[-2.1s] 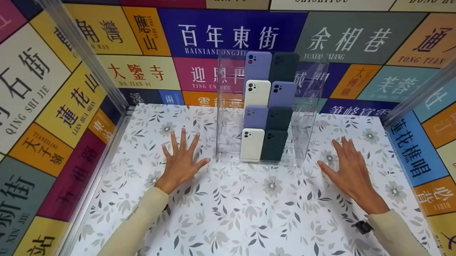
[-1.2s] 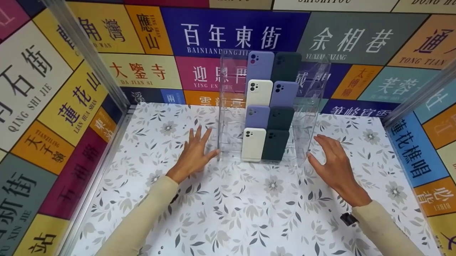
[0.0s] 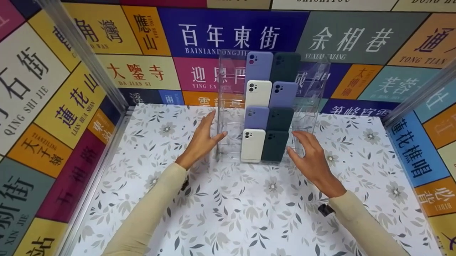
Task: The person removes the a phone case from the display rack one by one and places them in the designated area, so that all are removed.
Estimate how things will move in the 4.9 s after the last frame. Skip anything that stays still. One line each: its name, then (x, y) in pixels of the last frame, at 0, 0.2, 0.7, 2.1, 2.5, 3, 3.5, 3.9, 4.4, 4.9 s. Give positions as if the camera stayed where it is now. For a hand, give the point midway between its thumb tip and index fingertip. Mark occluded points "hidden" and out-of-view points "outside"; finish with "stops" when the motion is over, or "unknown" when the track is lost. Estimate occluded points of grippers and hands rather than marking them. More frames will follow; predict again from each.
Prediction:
dark green phone case: (275, 146) (275, 146) (275, 146) (275, 146) (275, 146) (276, 146) (278, 145) (266, 157) (251, 169) (241, 175)
left hand: (225, 118) (225, 114) (224, 106) (226, 97) stops
right hand: (294, 138) (292, 137) (291, 138) (289, 135) (289, 135) (291, 136) (295, 135) (284, 144) (266, 153) (257, 158)

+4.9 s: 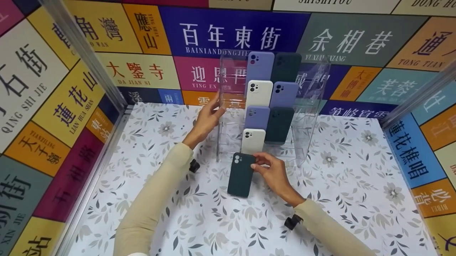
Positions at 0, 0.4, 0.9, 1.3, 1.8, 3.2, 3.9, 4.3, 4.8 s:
dark green phone case: (241, 175) (231, 180) (219, 184) (211, 187) stops
right hand: (256, 158) (246, 162) (232, 165) (224, 167) (222, 167) (252, 162) (268, 149) (269, 142) (266, 135)

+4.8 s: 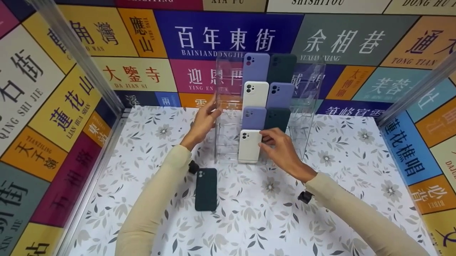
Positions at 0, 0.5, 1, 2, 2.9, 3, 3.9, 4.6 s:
white phone case: (249, 146) (250, 146) (250, 147) (251, 145) (252, 161) (251, 164) (237, 184) (228, 188)
right hand: (263, 136) (263, 133) (263, 136) (264, 135) (266, 148) (265, 151) (250, 166) (241, 171)

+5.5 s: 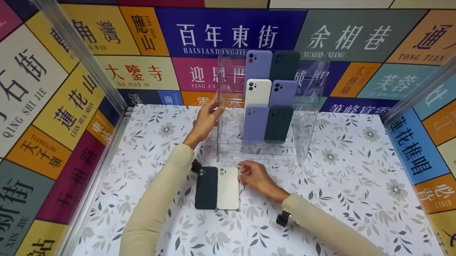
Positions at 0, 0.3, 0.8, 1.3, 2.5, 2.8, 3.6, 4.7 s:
right hand: (243, 168) (251, 164) (267, 159) (283, 154) (298, 115) (299, 110) (295, 112) (295, 119)

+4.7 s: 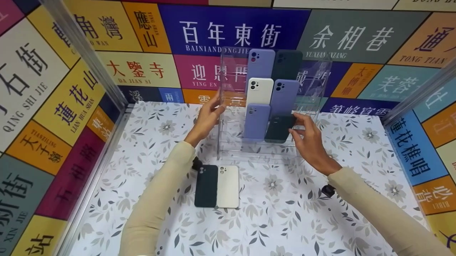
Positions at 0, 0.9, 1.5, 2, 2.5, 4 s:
dark green phone case: (280, 128) (285, 128) (278, 151) (272, 168) (270, 182) (249, 186)
right hand: (296, 119) (303, 119) (294, 139) (287, 153) (282, 163) (261, 167)

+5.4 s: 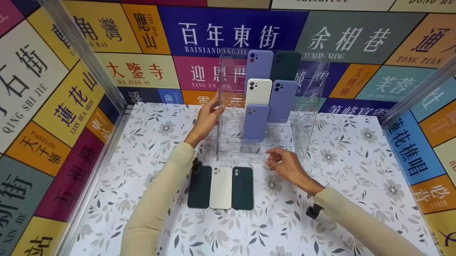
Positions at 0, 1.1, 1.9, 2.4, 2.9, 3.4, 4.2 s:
right hand: (270, 154) (288, 136) (292, 124) (289, 116) (280, 112) (272, 110) (271, 112)

